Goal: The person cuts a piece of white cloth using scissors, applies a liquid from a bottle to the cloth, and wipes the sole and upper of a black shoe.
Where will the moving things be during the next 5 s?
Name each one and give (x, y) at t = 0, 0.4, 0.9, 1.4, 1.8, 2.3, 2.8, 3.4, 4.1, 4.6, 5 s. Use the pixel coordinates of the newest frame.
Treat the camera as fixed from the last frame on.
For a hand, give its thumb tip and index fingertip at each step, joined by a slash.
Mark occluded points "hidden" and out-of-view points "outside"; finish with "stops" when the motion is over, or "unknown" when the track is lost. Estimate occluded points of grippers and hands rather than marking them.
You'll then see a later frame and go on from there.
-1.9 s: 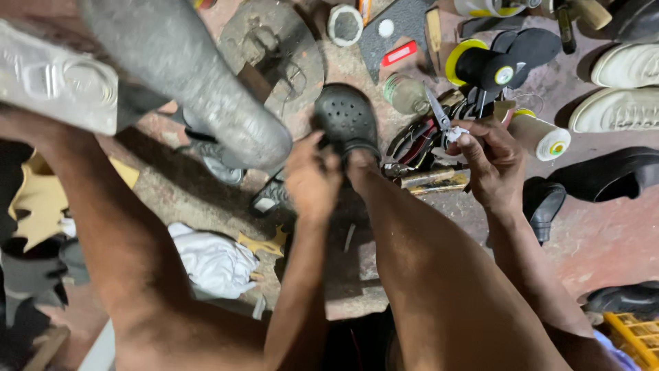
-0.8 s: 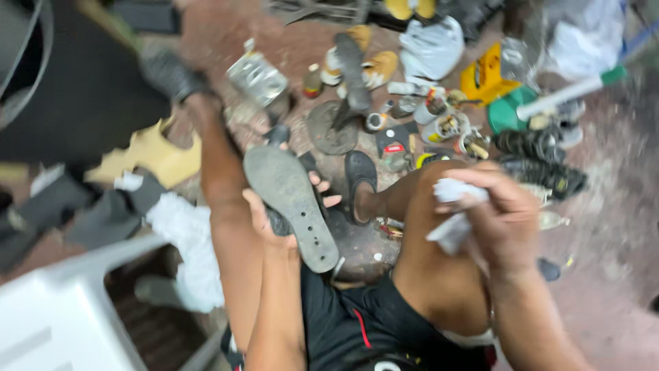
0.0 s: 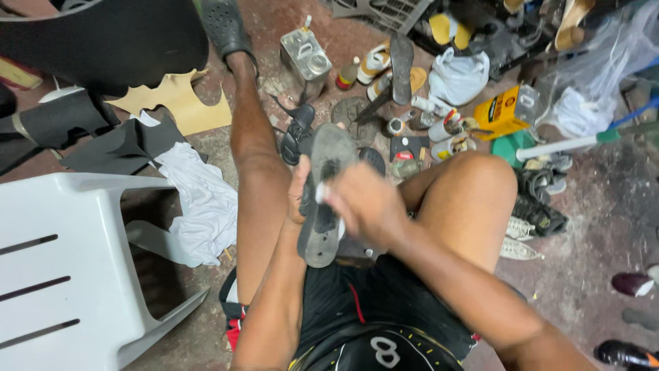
black shoe with worn sole: (325, 194) (337, 194) (346, 204) (353, 198) (337, 186) (337, 188) (339, 190) (338, 172) (331, 171) stops
small white cloth piece: (324, 194) (341, 174) (332, 202) (371, 165) (378, 179) (331, 189) (341, 160) (374, 180) (331, 215) (353, 161) (352, 157)
left hand: (300, 154)/(336, 165) (316, 156)/(351, 162) (324, 163)/(350, 168) (331, 169)/(359, 188) (302, 156)/(353, 168) (319, 152)/(354, 175) (325, 149)/(354, 163) (307, 142)/(350, 165) (305, 144)/(340, 147) (303, 142)/(347, 157) (299, 141)/(347, 157)
right hand: (327, 193)/(332, 188) (338, 180)/(343, 174) (337, 192)/(343, 187) (360, 169)/(361, 162) (364, 177)/(363, 168) (335, 182)/(337, 173) (341, 176)/(343, 170) (370, 176)/(369, 169) (330, 205)/(330, 195) (344, 170)/(349, 166) (353, 165)/(356, 160)

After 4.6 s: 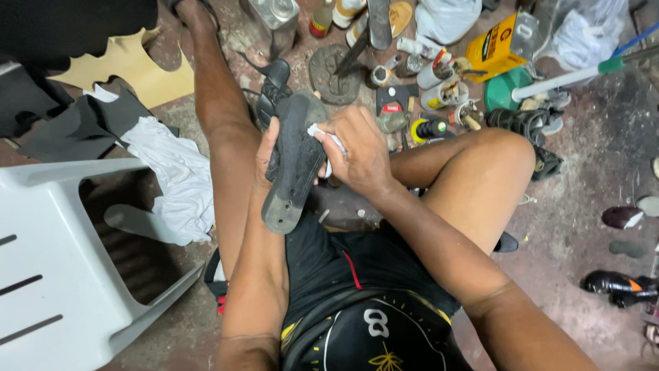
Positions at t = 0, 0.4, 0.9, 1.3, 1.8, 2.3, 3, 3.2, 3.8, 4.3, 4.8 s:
black shoe with worn sole: (293, 162) (292, 159) (291, 166) (295, 167) (293, 153) (295, 153) (299, 147) (302, 149) (293, 147) (295, 139) (289, 140)
small white cloth piece: (325, 139) (324, 135) (355, 175) (305, 177) (283, 217) (308, 203) (295, 194) (270, 227) (289, 199) (294, 185) (363, 201)
left hand: (269, 123)/(321, 134) (266, 123)/(321, 134) (260, 122)/(314, 112) (267, 126)/(318, 131) (259, 115)/(313, 125) (266, 119)/(314, 126) (276, 114)/(314, 119) (276, 111)/(317, 117) (264, 112)/(306, 110) (264, 107)/(303, 106) (253, 110)/(305, 106)
right hand: (317, 150)/(322, 146) (326, 144)/(329, 138) (362, 155)/(351, 152) (307, 177)/(304, 175) (289, 222)/(285, 214) (299, 203)/(294, 195) (286, 190)/(286, 186) (274, 224)/(270, 219) (286, 190)/(283, 183) (286, 183)/(282, 175) (370, 178)/(358, 176)

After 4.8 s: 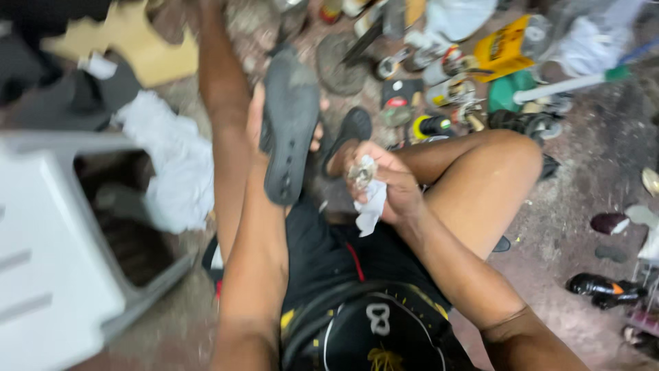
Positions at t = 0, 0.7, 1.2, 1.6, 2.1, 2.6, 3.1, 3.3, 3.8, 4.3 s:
black shoe with worn sole: (289, 126) (312, 138) (323, 145) (305, 136) stops
small white cloth piece: (368, 191) (592, 166) (524, 150) (492, 159) (533, 169) (507, 215) (545, 230) (553, 226) (487, 183) (444, 133)
left hand: (254, 92)/(308, 90) (320, 100)/(335, 100) (343, 105)/(335, 100) (319, 92)/(310, 83) (475, 134)/(478, 110) (510, 188)/(524, 151) (546, 219)/(559, 201) (565, 213)/(581, 196) (393, 116)/(389, 103) (403, 113)/(408, 91)
right hand: (376, 167)/(363, 165) (626, 163)/(608, 157) (544, 140)/(533, 133) (505, 155)/(499, 151) (568, 156)/(546, 147) (527, 219)/(490, 193) (550, 212)/(537, 207) (567, 212)/(553, 212) (496, 181)/(492, 179) (444, 132)/(442, 129)

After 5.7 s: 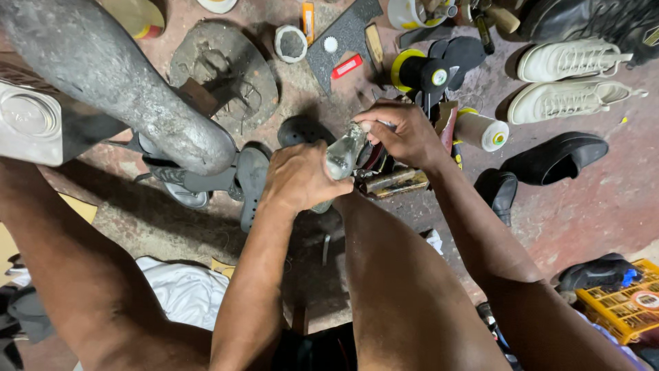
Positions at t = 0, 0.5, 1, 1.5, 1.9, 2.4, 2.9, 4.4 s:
black shoe with worn sole: (251, 183) (251, 183) (251, 183) (255, 166) (247, 180) (191, 275) (69, 370) (113, 302)
small white cloth piece: (366, 126) (370, 130) (390, 146) (392, 162) (441, 222) hidden outside outside
small clear glass bottle: (344, 153) (348, 149) (364, 103) (352, 102) stops
left hand: (348, 189)/(321, 162) (351, 170)/(327, 137) (367, 123)/(350, 80) (208, 172)/(188, 163) (231, 217)/(223, 216) outside outside outside
right hand: (367, 127)/(357, 122) (373, 131)/(366, 122) (396, 147)/(391, 138) (399, 156)/(393, 148) (448, 228)/(438, 214) unknown

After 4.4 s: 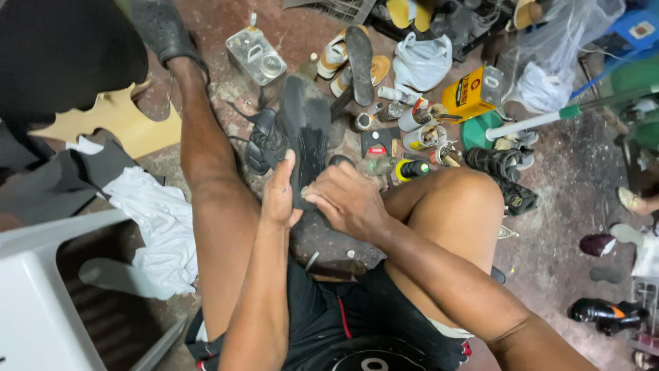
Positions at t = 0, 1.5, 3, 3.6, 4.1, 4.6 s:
black shoe with worn sole: (305, 136) (296, 145) (311, 141) (302, 151) (330, 162) (309, 174)
small white cloth piece: (308, 194) (336, 193) (314, 178) (377, 171) (362, 151) (355, 159)
left hand: (289, 155)/(310, 149) (280, 156)/(312, 144) (295, 165)/(321, 155) (281, 167)/(319, 145) (317, 174)/(312, 146) (281, 173)/(315, 153)
right hand: (310, 189)/(311, 184) (326, 195)/(323, 187) (315, 183)/(316, 175) (380, 143)/(373, 141) (360, 133)/(355, 130) (346, 149)/(344, 142)

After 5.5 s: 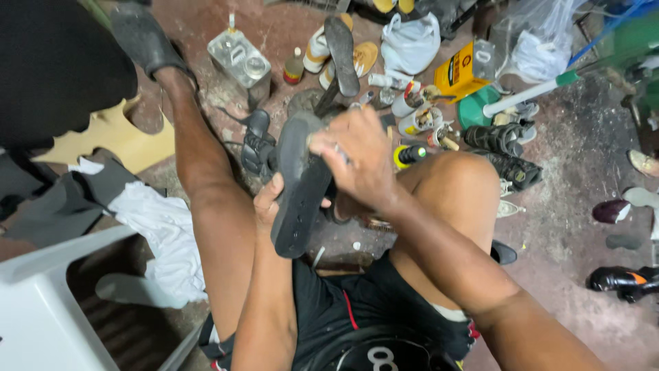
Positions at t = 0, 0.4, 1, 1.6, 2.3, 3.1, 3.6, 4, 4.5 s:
black shoe with worn sole: (302, 183) (302, 184) (306, 194) (307, 194) (300, 176) (301, 164) (293, 165) (298, 169) (305, 182)
small white cloth piece: (324, 146) (314, 151) (338, 159) (338, 152) (303, 165) (303, 200) (349, 162) (320, 173) (321, 175)
left hand: (273, 177)/(310, 166) (280, 176)/(308, 168) (296, 184)/(306, 143) (304, 176)/(315, 140) (286, 162)/(305, 148) (279, 162)/(293, 137) (270, 169)/(265, 123) (269, 161)/(275, 128) (257, 158)/(297, 125)
right hand: (318, 153)/(319, 146) (314, 158)/(314, 153) (320, 152)/(319, 151) (325, 148)/(325, 146) (307, 166)/(308, 163) (310, 204)/(305, 199) (339, 144)/(339, 139) (309, 179)/(310, 167) (316, 182)/(314, 171)

